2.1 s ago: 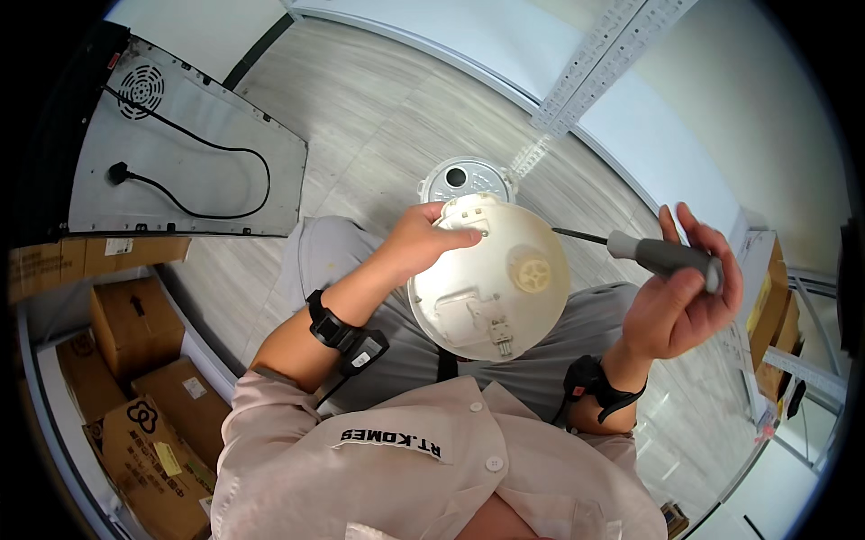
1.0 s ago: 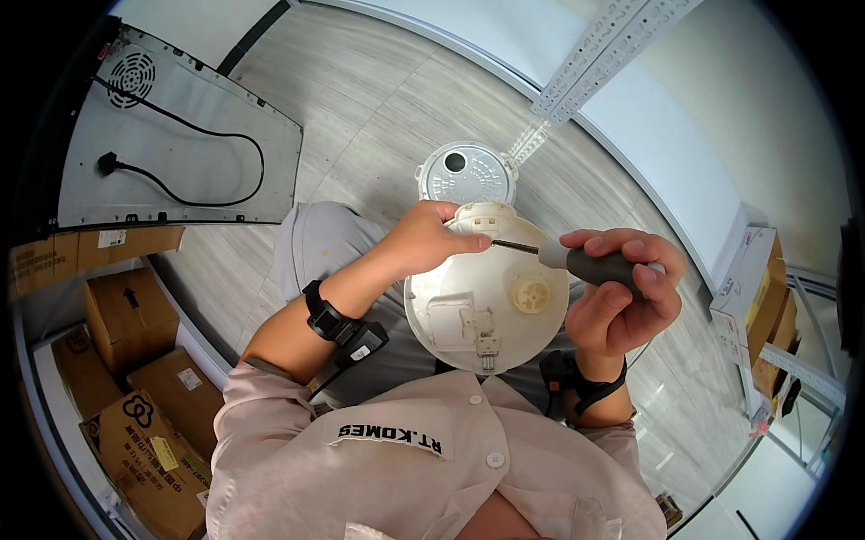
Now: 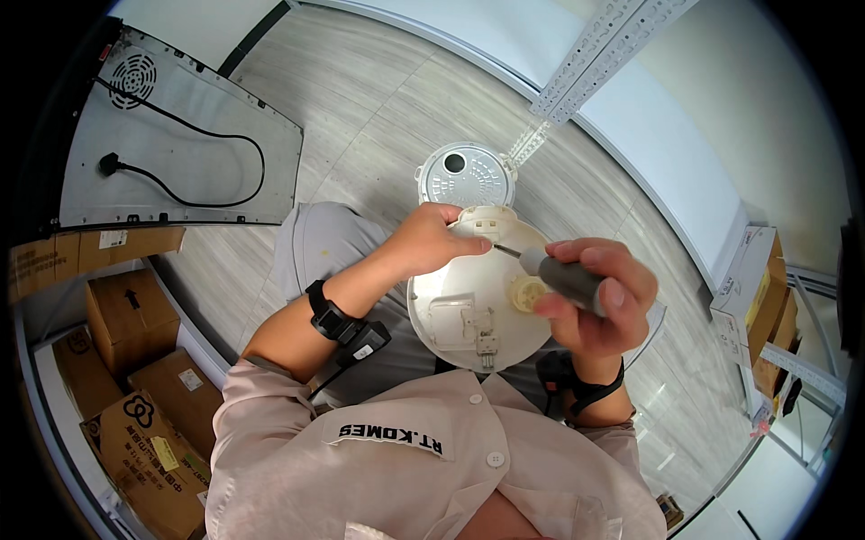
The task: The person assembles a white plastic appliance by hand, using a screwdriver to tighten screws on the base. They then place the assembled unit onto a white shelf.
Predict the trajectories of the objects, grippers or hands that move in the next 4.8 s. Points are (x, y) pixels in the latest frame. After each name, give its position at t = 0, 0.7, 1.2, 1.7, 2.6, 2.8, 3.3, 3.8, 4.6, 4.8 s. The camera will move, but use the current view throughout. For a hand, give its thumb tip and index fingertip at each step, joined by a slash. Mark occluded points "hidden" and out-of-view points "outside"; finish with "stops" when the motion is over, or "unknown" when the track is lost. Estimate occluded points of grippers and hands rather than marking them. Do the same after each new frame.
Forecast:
round white plastic appliance lid: (485, 290) (486, 290) (482, 301) (480, 308) stops
gray-handled screwdriver: (551, 270) (545, 247) (537, 264) (539, 292) (532, 297) (531, 287) (530, 292) (523, 299) stops
left hand: (486, 247)/(483, 233) (477, 253)/(476, 235) (481, 269)/(483, 248) (478, 275)/(485, 252) (476, 276)/(482, 254) (470, 287)/(484, 253) (465, 285)/(482, 248) (469, 285)/(483, 249) (468, 283)/(485, 252) (476, 274)/(487, 250)
right hand: (530, 306)/(585, 278) (528, 267)/(571, 205) (544, 290)/(542, 225) (557, 327)/(558, 288) (534, 327)/(537, 284) (550, 319)/(557, 293) (543, 320)/(546, 280) (538, 337)/(542, 307) (551, 333)/(560, 320) (533, 337)/(552, 314)

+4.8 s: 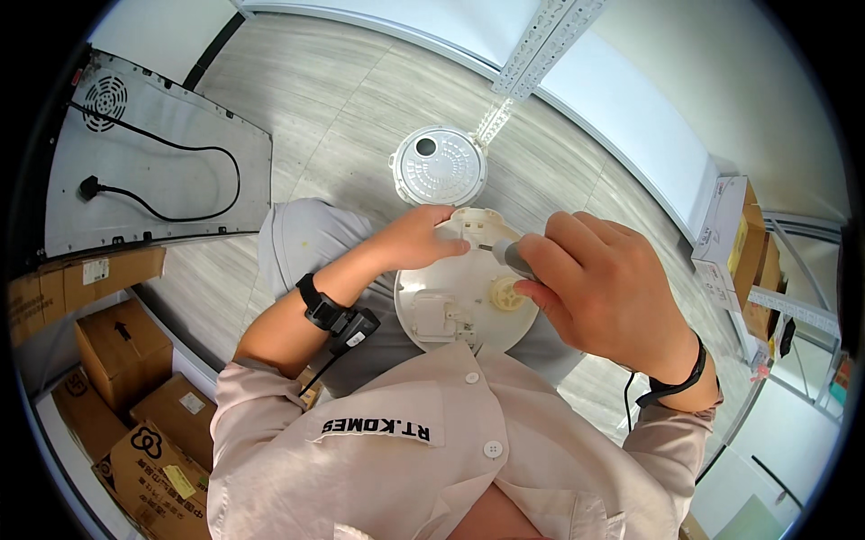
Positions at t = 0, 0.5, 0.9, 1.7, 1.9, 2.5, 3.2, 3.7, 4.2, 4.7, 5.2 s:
gray-handled screwdriver: (514, 254) (545, 321) (535, 231) (562, 234) (568, 235) (560, 219) (563, 229) (559, 226) (562, 233) stops
left hand: (462, 248)/(469, 224) (459, 191)/(474, 220) (447, 183)/(468, 218) (472, 194)/(471, 212) (471, 197)/(474, 214) (471, 199)/(481, 214) (467, 208)/(485, 220) (468, 209)/(483, 222) (471, 212)/(480, 219) (473, 214)/(482, 221) (465, 248)/(476, 230)
right hand: (529, 290)/(544, 263) (523, 329)/(527, 316) (465, 262)/(448, 255) (490, 259)/(485, 254) (499, 256)/(493, 254) (489, 243)/(484, 245) stops

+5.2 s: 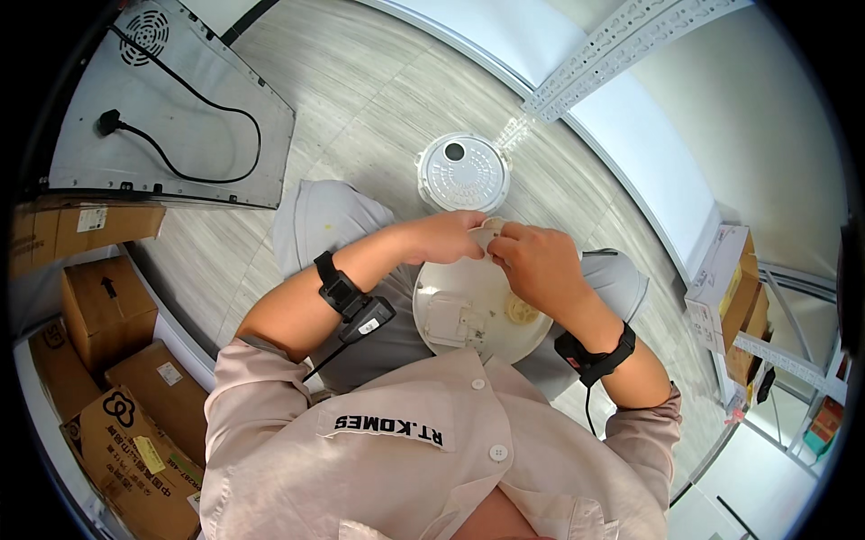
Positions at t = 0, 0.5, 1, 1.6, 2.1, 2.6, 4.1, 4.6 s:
gray-handled screwdriver: (582, 254) (542, 253) (632, 263) (572, 275) (573, 272) (576, 274) (551, 278) (540, 269)
right hand: (504, 255)/(500, 257) (533, 262)/(514, 229) (638, 304)/(699, 228) (565, 304)/(600, 263) (570, 297)/(604, 256) (573, 297)/(608, 264) (531, 316)/(554, 268) (546, 299)/(539, 232)

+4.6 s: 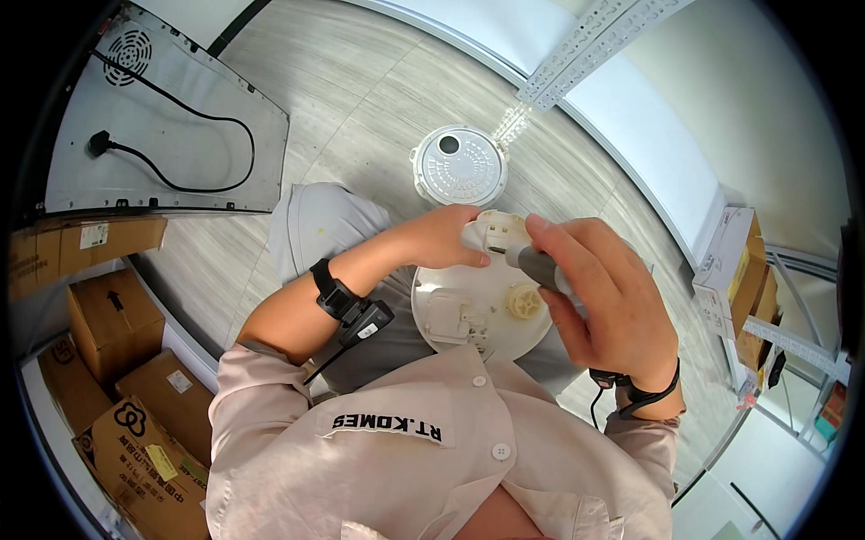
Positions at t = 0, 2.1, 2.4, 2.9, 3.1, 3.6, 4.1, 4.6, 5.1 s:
gray-handled screwdriver: (534, 263) (534, 262) (533, 270) (529, 269) (531, 264) (527, 268) (522, 263) (514, 255) (547, 255)
right hand: (542, 294)/(529, 225) (550, 284)/(550, 238) (530, 302)/(534, 250) (516, 300)/(521, 250) (533, 282)/(529, 240) (507, 281)/(511, 246) (500, 271)/(492, 233) (493, 272)/(479, 215) (521, 270)/(510, 202)

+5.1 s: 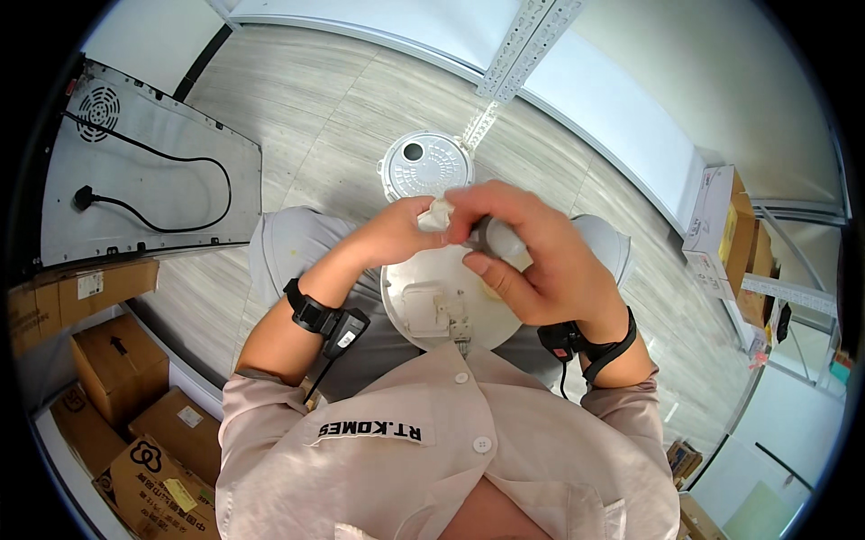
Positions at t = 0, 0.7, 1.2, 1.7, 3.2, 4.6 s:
round white plastic appliance lid: (453, 277) (410, 160) (410, 138) (438, 226) (424, 234) (422, 250)
gray-handled screwdriver: (491, 239) (536, 117) (514, 170) (499, 159) (479, 175) (463, 183)
left hand: (451, 239)/(454, 217) (363, 147)/(350, 143) (356, 143)/(350, 139) (409, 174)/(390, 140) (394, 184)/(385, 179) (392, 198)/(385, 195)
right hand: (471, 258)/(440, 195) (516, 106)/(522, 94) (483, 133)/(480, 120) (489, 176)/(464, 161) (470, 179)/(466, 168) (456, 188)/(449, 183)

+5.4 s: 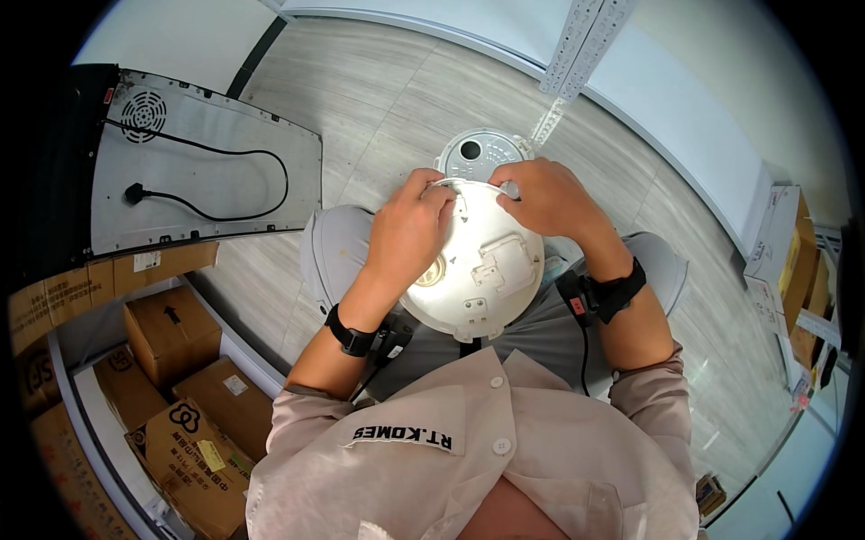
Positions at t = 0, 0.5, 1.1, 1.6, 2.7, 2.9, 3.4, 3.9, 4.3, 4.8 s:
round white plastic appliance lid: (469, 258) (471, 260) (471, 262) (470, 265) (478, 285) (483, 284) stops
gray-handled screwdriver: (511, 190) (511, 192) (510, 194) (509, 195) (517, 195) (570, 177) (539, 224) (534, 228) (526, 243) (500, 262)
left hand: (448, 205)/(446, 197) (446, 208)/(445, 201) (447, 212)/(452, 202) (447, 216)/(454, 203) (463, 239)/(468, 230) (469, 237)/(474, 229) (478, 245)/(485, 235) stops
right hand: (503, 198)/(495, 188) (502, 199)/(495, 190) (503, 202)/(496, 192) (506, 205)/(492, 194) (510, 208)/(497, 179) (547, 190)/(534, 119) (562, 229)/(572, 195) (552, 234)/(555, 205) (523, 251)/(514, 234) (518, 289)/(476, 242)

